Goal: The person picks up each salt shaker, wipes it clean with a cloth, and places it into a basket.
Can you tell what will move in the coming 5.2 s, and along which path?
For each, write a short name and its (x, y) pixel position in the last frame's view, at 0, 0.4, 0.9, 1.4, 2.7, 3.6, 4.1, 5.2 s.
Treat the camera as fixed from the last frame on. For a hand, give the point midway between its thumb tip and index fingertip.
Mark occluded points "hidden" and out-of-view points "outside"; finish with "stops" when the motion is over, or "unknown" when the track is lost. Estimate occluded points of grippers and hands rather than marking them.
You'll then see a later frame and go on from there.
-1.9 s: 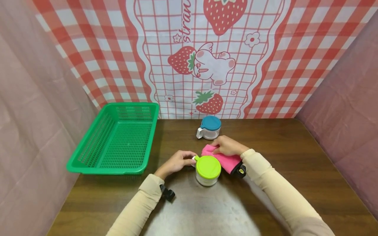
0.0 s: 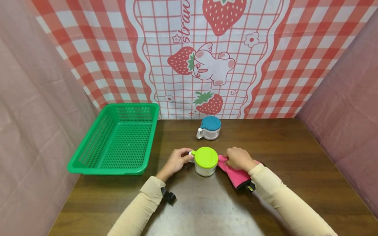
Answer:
pink cloth with black trim: (238, 175) (237, 180) (229, 187) (228, 187) (236, 164) (231, 167) (231, 168) (220, 167)
right hand: (231, 163) (231, 168) (224, 172) (218, 170) (228, 146) (217, 152) (215, 153) (206, 151)

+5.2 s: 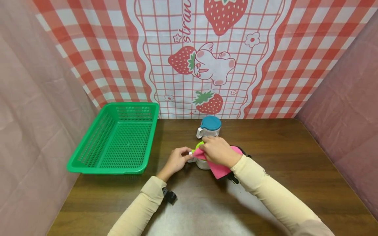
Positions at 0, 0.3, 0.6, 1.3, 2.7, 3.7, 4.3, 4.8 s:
pink cloth with black trim: (220, 167) (217, 164) (216, 159) (220, 155) (232, 167) (229, 171) (220, 170) (216, 164)
right hand: (206, 150) (205, 148) (205, 145) (211, 141) (222, 150) (218, 154) (208, 153) (204, 151)

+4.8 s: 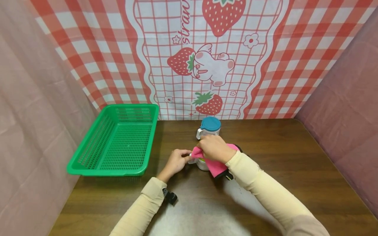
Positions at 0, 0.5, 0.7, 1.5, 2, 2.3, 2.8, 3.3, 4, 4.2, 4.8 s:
pink cloth with black trim: (216, 165) (216, 158) (218, 158) (227, 161) (232, 166) (232, 169) (232, 170) (230, 172) (221, 168) (218, 164) (219, 157)
right hand: (204, 152) (206, 144) (210, 143) (219, 146) (223, 149) (223, 152) (223, 153) (219, 155) (210, 153) (207, 150) (213, 143)

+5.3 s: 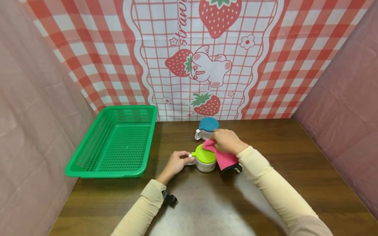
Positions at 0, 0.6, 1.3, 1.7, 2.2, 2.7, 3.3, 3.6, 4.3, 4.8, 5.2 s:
pink cloth with black trim: (224, 157) (230, 161) (235, 164) (237, 164) (240, 166) (242, 169) (242, 172) (242, 173) (241, 173) (242, 171) (242, 168)
right hand: (218, 145) (222, 146) (225, 147) (228, 146) (231, 148) (233, 151) (234, 155) (234, 156) (234, 155) (234, 152) (235, 148)

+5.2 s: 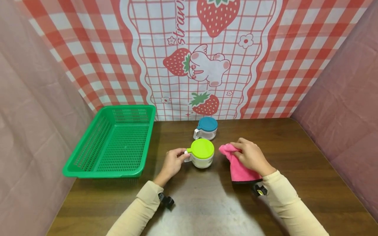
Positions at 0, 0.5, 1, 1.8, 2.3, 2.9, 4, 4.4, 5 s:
salt shaker with lime green lid: (202, 153) (201, 152) (200, 151) (193, 146) (186, 141) (177, 133) (151, 122) (141, 120) (128, 116)
pink cloth with black trim: (240, 168) (242, 167) (243, 168) (243, 169) (245, 169) (247, 170) stops
left hand: (194, 152) (192, 152) (190, 151) (183, 147) (177, 143) (167, 135) (142, 125) (132, 124) (120, 120)
right hand: (234, 148) (236, 147) (237, 147) (237, 148) (238, 148) (240, 150) stops

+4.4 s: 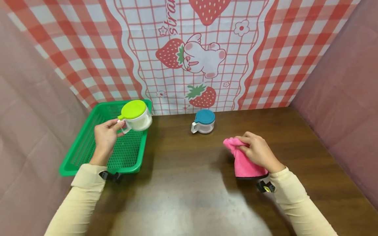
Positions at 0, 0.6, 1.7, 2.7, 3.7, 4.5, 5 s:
salt shaker with lime green lid: (136, 115) (124, 112) (120, 106) (118, 114) (118, 120) stops
left hand: (128, 120) (115, 117) (115, 110) (115, 118) (115, 123) (112, 128) (111, 126)

